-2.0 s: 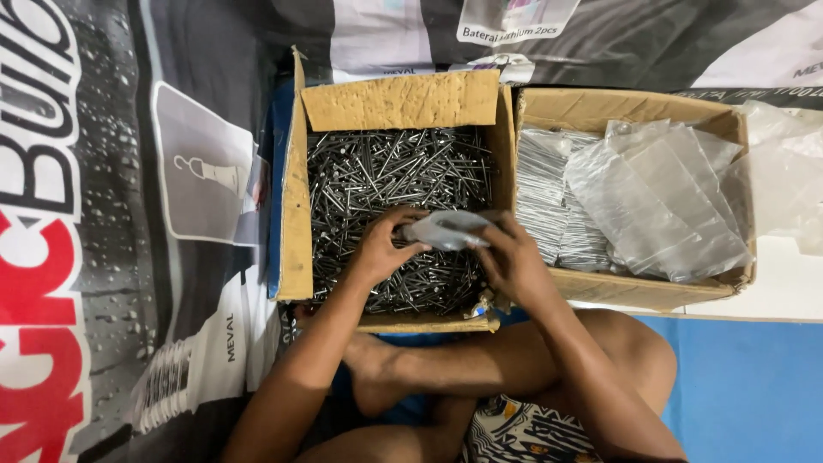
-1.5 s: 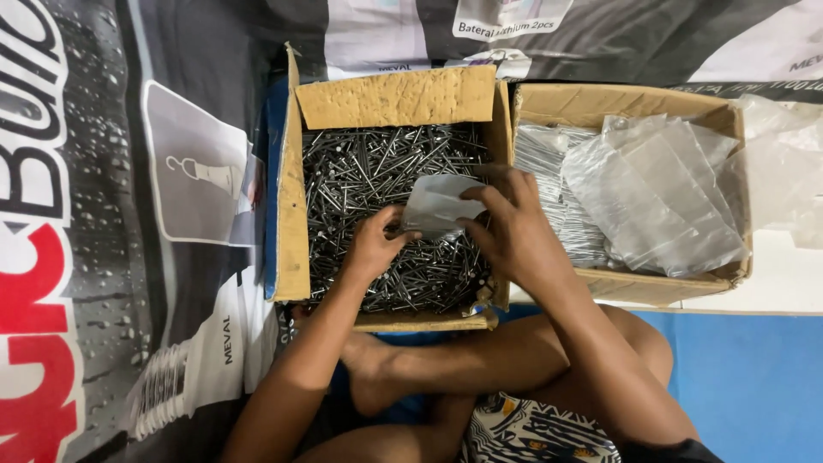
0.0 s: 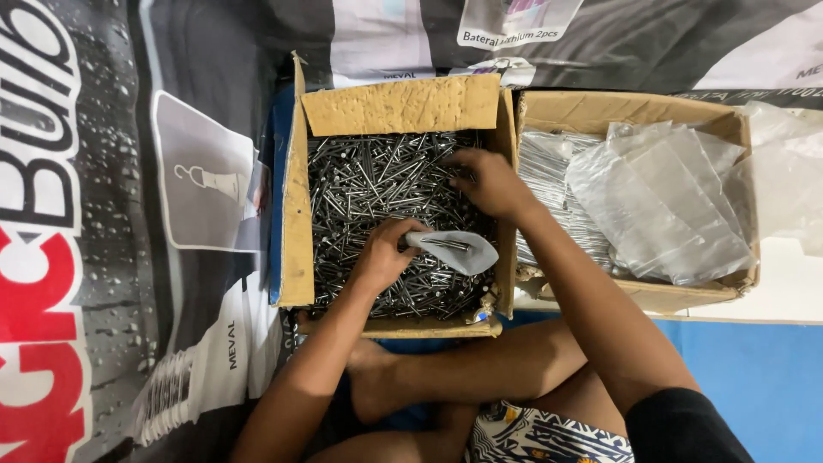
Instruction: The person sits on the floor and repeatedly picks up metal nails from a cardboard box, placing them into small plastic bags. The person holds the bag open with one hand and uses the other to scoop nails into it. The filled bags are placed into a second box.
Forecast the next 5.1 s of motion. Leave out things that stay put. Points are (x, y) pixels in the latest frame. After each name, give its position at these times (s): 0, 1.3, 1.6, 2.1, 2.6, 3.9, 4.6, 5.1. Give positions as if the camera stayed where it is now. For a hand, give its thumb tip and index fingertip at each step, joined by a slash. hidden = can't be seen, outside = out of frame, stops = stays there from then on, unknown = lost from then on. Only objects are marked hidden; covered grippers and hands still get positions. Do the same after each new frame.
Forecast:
small clear plastic bag: (453, 250) (449, 259) (450, 257) (450, 257) (450, 256) (435, 245) (444, 220) (448, 230)
small bunch of metal nails: hidden hidden (456, 177) (466, 163) (468, 156) hidden hidden (532, 210)
right hand: (451, 184)/(443, 165) (432, 203)/(437, 188) (443, 184)/(443, 170) (464, 168)/(457, 163) (479, 157)/(469, 151) (450, 256)/(455, 258) (497, 263)/(474, 235) (521, 220)/(533, 201)

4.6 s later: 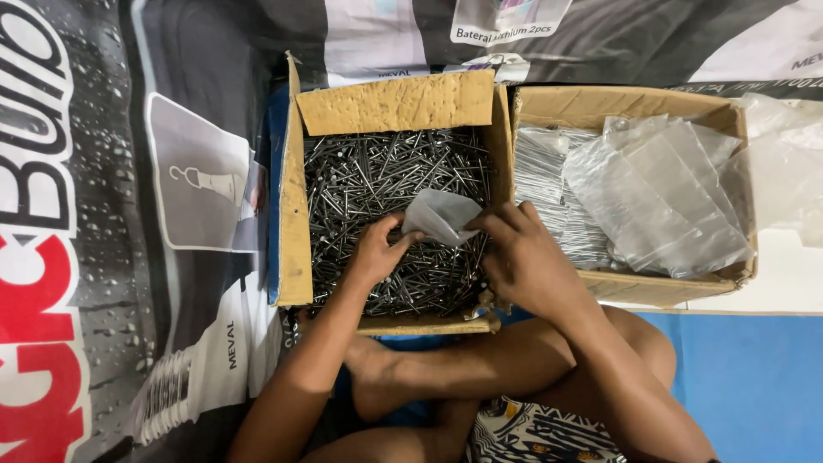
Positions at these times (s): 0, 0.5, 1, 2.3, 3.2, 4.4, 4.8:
small clear plastic bag: (440, 216) (445, 226) (441, 238) (446, 219) (446, 235) stops
small bunch of metal nails: hidden (526, 204) (455, 234) hidden hidden hidden hidden
left hand: (420, 232)/(417, 220) (419, 236)/(415, 222) (416, 239)/(416, 224) (419, 238)/(413, 222) (417, 248)/(413, 232) (410, 249)/(406, 232) (407, 249)/(404, 233)
right hand: (493, 258)/(470, 230) (516, 214)/(527, 194) (468, 242)/(469, 228) (489, 235)/(483, 228) (445, 189)/(440, 153) (427, 188)/(419, 175) (433, 156)/(433, 160)

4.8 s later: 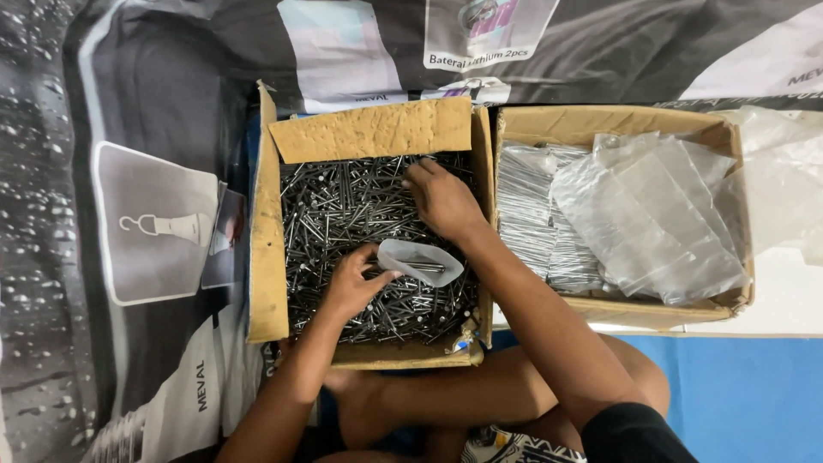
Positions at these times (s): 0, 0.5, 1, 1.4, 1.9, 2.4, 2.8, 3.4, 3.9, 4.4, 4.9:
small clear plastic bag: (419, 262) (421, 274) (418, 287) (418, 289) (417, 286) (411, 283) (401, 281) (398, 262) (413, 243) (423, 277) (421, 280)
small bunch of metal nails: hidden (409, 173) (409, 180) (423, 201) (446, 229) hidden hidden hidden hidden hidden hidden
right hand: (409, 183)/(409, 187) (432, 180)/(419, 173) (416, 182)/(407, 176) (415, 207)/(410, 205) (462, 230)/(446, 230) (431, 308)/(428, 296) (417, 285)/(412, 273) (408, 265)/(404, 260) (431, 237)/(403, 235) (422, 232)/(424, 206) (434, 220)/(432, 206)

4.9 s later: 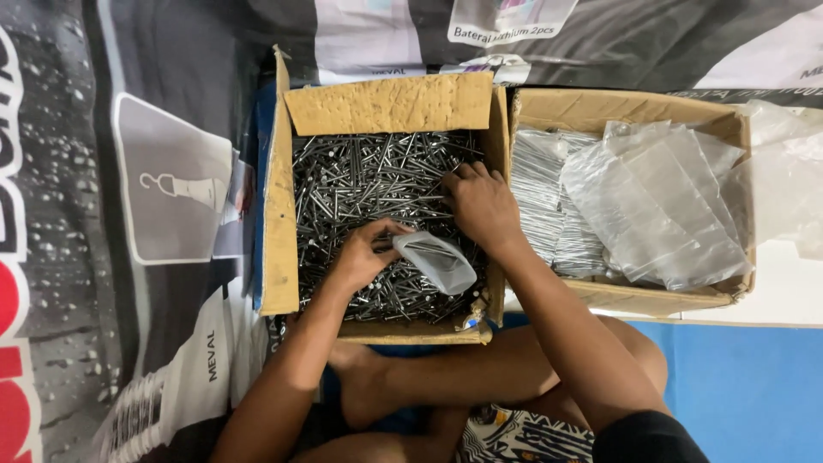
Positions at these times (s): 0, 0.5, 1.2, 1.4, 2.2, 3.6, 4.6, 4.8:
small clear plastic bag: (435, 261) (433, 270) (432, 271) (434, 267) (441, 249) (433, 238) (438, 228) (439, 231)
right hand: (448, 202)/(446, 188) (450, 188)/(456, 176) (447, 187)/(445, 177) (446, 192)/(445, 179) (489, 258)/(491, 253) (454, 258)/(455, 248) (479, 267)/(470, 247) (491, 250)/(486, 242)

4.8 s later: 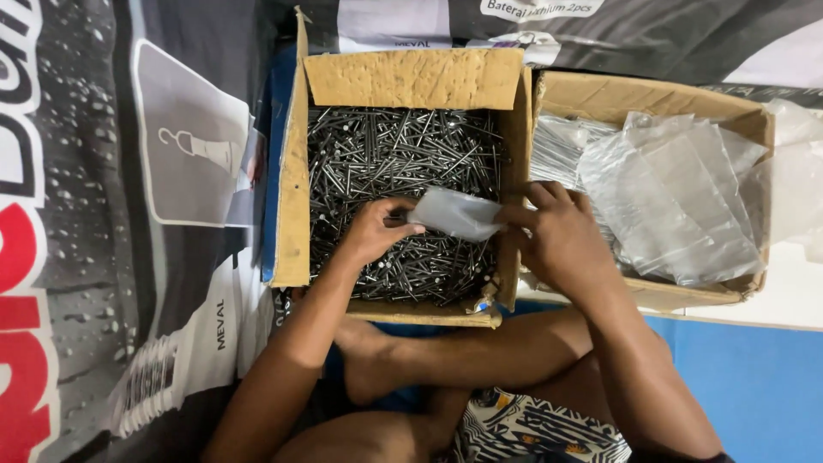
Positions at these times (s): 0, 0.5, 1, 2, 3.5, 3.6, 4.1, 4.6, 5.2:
small clear plastic bag: (455, 213) (457, 207) (449, 238) (452, 239) (437, 218) (442, 216) (443, 216) (440, 210) (442, 216)
right hand: (509, 235)/(505, 227) (485, 162)/(473, 139) (455, 176)/(470, 149) (447, 169)/(448, 161) (458, 227)/(459, 230) (465, 225)/(465, 221) (470, 225)/(467, 210) (462, 228)/(457, 219) (446, 239)/(459, 247)

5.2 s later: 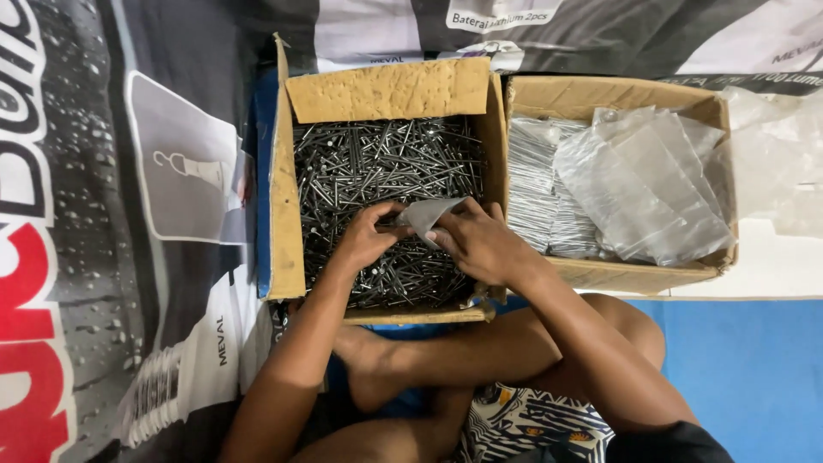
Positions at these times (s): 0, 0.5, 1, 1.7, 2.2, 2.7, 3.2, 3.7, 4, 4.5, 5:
small clear plastic bag: (428, 217) (434, 204) (437, 217) (427, 261) (434, 247) (436, 243) (431, 255) (434, 248) (436, 247) (434, 249) (429, 245)
small bunch of metal nails: hidden hidden hidden hidden hidden (440, 196) (444, 178) (453, 173) (456, 171) (476, 184) hidden
left hand: (410, 235)/(407, 214) (407, 230)/(404, 213) (410, 237)/(404, 222) (412, 244)/(404, 235) (411, 237)/(406, 224) stops
right hand: (433, 237)/(446, 245) (461, 221)/(459, 215) (462, 191)/(449, 177) (456, 204)/(444, 191) (440, 203)/(444, 191) (443, 204)/(447, 193) (457, 175)/(454, 172) (464, 174)/(462, 167) (462, 176)/(458, 169) (492, 172)/(496, 153) (447, 251)/(428, 247)

